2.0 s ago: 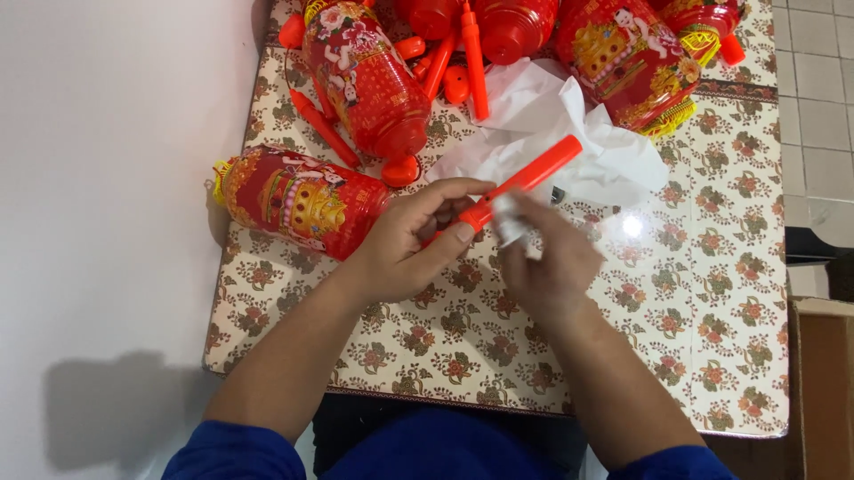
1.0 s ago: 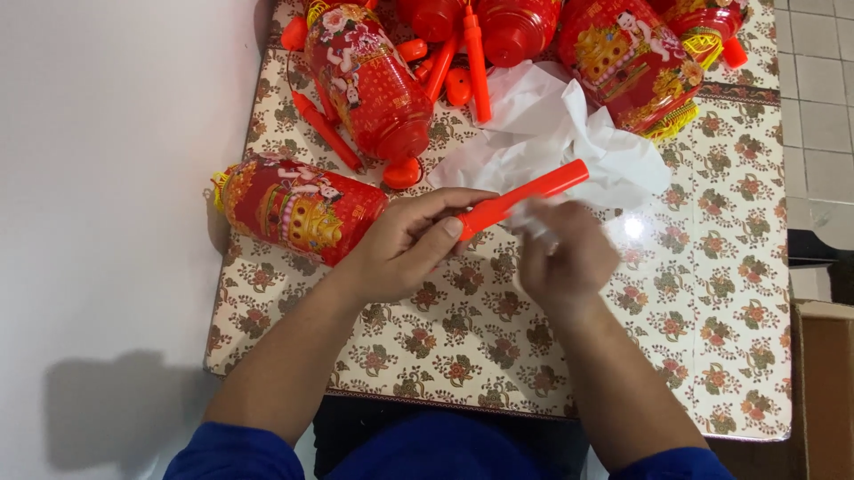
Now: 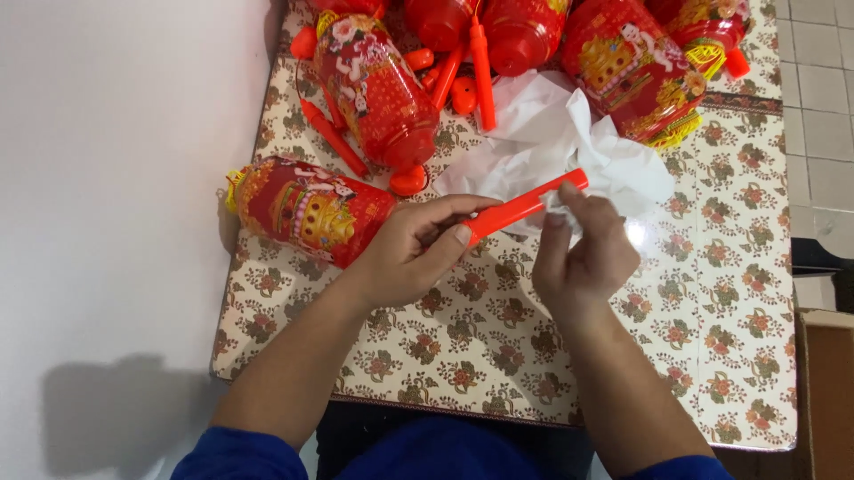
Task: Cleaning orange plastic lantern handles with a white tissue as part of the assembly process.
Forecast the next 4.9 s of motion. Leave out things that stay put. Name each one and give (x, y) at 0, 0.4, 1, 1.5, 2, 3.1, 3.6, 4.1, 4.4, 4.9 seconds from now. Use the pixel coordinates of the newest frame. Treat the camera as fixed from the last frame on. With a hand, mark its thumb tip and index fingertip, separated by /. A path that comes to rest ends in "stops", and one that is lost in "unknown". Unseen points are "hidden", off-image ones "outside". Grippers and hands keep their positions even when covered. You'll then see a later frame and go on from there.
orange plastic lantern handle: (514, 209) (504, 207) (503, 200) (497, 194) (471, 207) (468, 208) (465, 224) (479, 209) (470, 221) (480, 225)
small white tissue wad: (556, 204) (563, 195) (527, 211) (566, 189) (574, 195) (594, 175) (486, 225) (514, 205) (491, 225) (509, 216)
left hand: (465, 236)/(496, 214) (465, 237)/(493, 208) (465, 227)/(496, 197) (460, 223)/(487, 196) (477, 229)/(482, 197) (470, 223)/(478, 196) (476, 219)/(483, 216) (474, 223)/(468, 193) (485, 243)/(477, 207) (476, 245)/(471, 210)
right hand: (559, 214)/(559, 196) (568, 199)/(560, 185) (522, 209)/(522, 197) (574, 195)/(570, 168) (581, 200)/(567, 178) (591, 180)/(598, 161) (493, 221)/(484, 207) (533, 208)/(533, 184) (493, 225)/(482, 201) (502, 220)/(495, 207)

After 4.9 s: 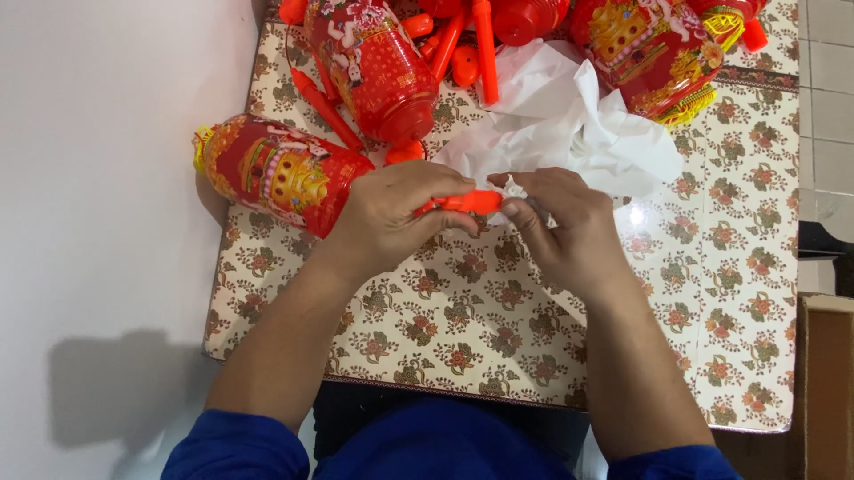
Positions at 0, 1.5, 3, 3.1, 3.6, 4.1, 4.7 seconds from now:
orange plastic lantern handle: (480, 203) (492, 209) (522, 139) (528, 141) (544, 165) (525, 209) (557, 217)
small white tissue wad: (511, 193) (520, 188) (595, 150) (604, 152) (607, 151) (558, 159) (528, 176)
orange heart-shaped plastic piece: (404, 151) (404, 151) (404, 151) (418, 151) (424, 158) (442, 182) (457, 191)
red decorated lantern with yellow tassel: (287, 172) (287, 172) (287, 172) (286, 165) (282, 174) (290, 179) (306, 180)
left hand: (475, 224)/(471, 187) (481, 234)/(473, 201) (486, 232)/(477, 266) (489, 211)/(495, 239) (406, 145)/(437, 116) (417, 168)/(457, 149) (410, 171)/(473, 148)
right hand: (503, 198)/(496, 184) (508, 188)/(517, 213) (587, 162)/(566, 146) (597, 163)/(572, 146) (619, 145)/(590, 157) (559, 162)/(560, 154) (525, 171)/(537, 156)

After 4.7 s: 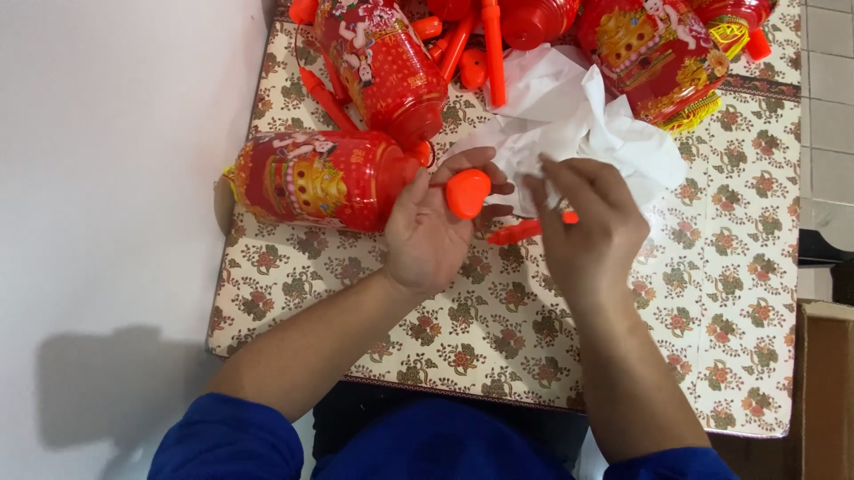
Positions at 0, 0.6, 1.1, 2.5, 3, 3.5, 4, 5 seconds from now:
small white tissue wad: (536, 180) (485, 196) (455, 216) (484, 192) (466, 215) (464, 219) (441, 235) (456, 220)
orange heart-shaped plastic piece: (467, 193) (469, 194) (471, 194) (467, 208) (460, 203) (467, 197) (453, 210) (450, 235)
red decorated lantern with yellow tassel: (324, 179) (341, 172) stops
left hand: (420, 173)/(482, 152) (455, 182)/(498, 153) (427, 165)/(497, 160) (433, 169)/(503, 156) (426, 163)/(493, 137) (439, 172)/(495, 158) (415, 170)/(485, 148) (416, 180)/(494, 153)
right hand: (534, 175)/(546, 161) (488, 208)/(472, 197) (455, 226)/(450, 229) (489, 201)/(492, 190) (464, 224)/(463, 208) (464, 222)/(457, 218) (447, 239)/(449, 223) (462, 223)/(463, 208)

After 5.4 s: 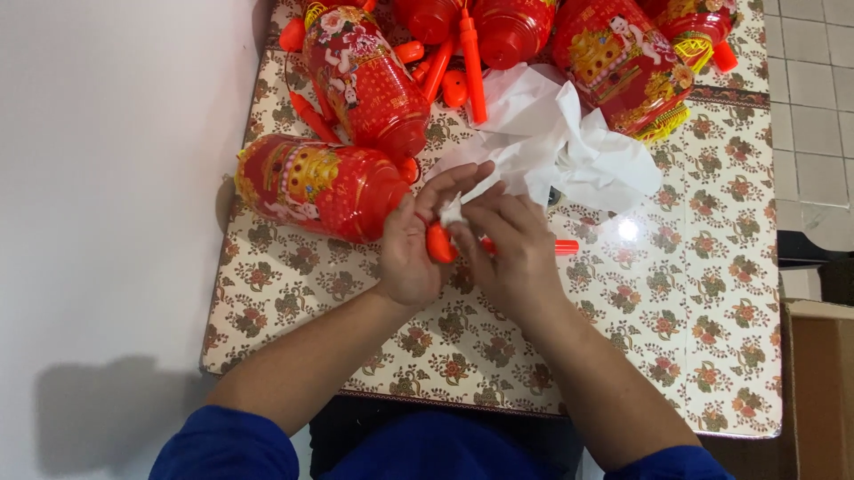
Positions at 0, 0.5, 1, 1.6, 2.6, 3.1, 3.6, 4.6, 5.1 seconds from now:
small white tissue wad: (452, 211) (437, 240) (433, 245) (440, 244) (447, 225) (437, 234) (456, 210) (449, 225) (422, 255)
orange heart-shaped plastic piece: (439, 241) (431, 228) (424, 224) (420, 222) (434, 238) (432, 230) (437, 240) (430, 234) (437, 227)
left hand: (400, 197)/(469, 167) (381, 183)/(456, 161) (370, 177)/(443, 154) (379, 173)/(445, 164) (403, 193)/(479, 178) (404, 194)/(477, 174) (404, 198)/(482, 172) (387, 189)/(471, 172) (391, 187)/(470, 173)
right hand: (451, 221)/(457, 212) (444, 244)/(440, 227) (439, 242)/(435, 234) (444, 244)/(444, 234) (460, 231)/(455, 225) (445, 237)/(442, 231) (457, 218)/(463, 209) (459, 231)/(456, 219) (428, 259)/(426, 246)

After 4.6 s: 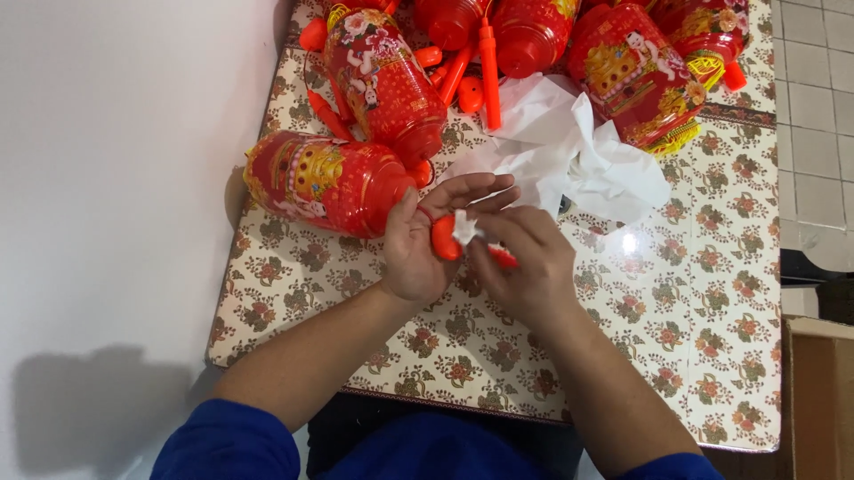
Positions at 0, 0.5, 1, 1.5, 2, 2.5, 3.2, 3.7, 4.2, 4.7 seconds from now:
small white tissue wad: (464, 228) (438, 257) (454, 236) (451, 234) (472, 229) (461, 211) (463, 231) (461, 219) (447, 238) (464, 218)
left hand: (406, 190)/(489, 177) (410, 188)/(487, 178) (409, 190)/(488, 178) (411, 188)/(484, 167) (431, 197)/(500, 183) (437, 200)/(485, 163) (414, 188)/(480, 165) (415, 193)/(482, 174) (413, 189)/(484, 173) (421, 195)/(486, 166)
right hand: (474, 234)/(472, 222) (444, 260)/(442, 247) (457, 242)/(458, 230) (460, 238)/(454, 215) (468, 243)/(473, 207) (473, 223)/(465, 189) (469, 240)/(450, 224) (461, 239)/(445, 228) (444, 259)/(435, 255) (462, 236)/(453, 222)

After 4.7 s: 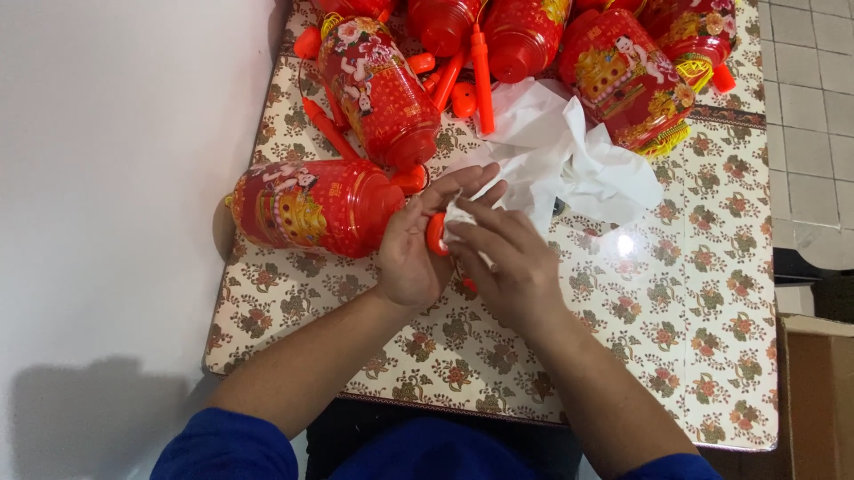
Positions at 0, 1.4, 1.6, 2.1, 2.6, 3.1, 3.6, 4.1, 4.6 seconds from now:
small white tissue wad: (458, 221) (439, 241) (435, 257) (445, 244) (456, 237) (456, 237) (461, 230) (462, 228) (454, 238)
orange heart-shaped plastic piece: (438, 233) (431, 249) (439, 239) (435, 249) stops
right hand: (455, 240)/(446, 226) (442, 255)/(432, 228) (434, 271)/(429, 246) (440, 260)/(436, 249) (451, 252)/(448, 240) (452, 250)/(451, 247) (458, 244)/(457, 232) (459, 239)/(458, 232) (456, 248)/(452, 245)

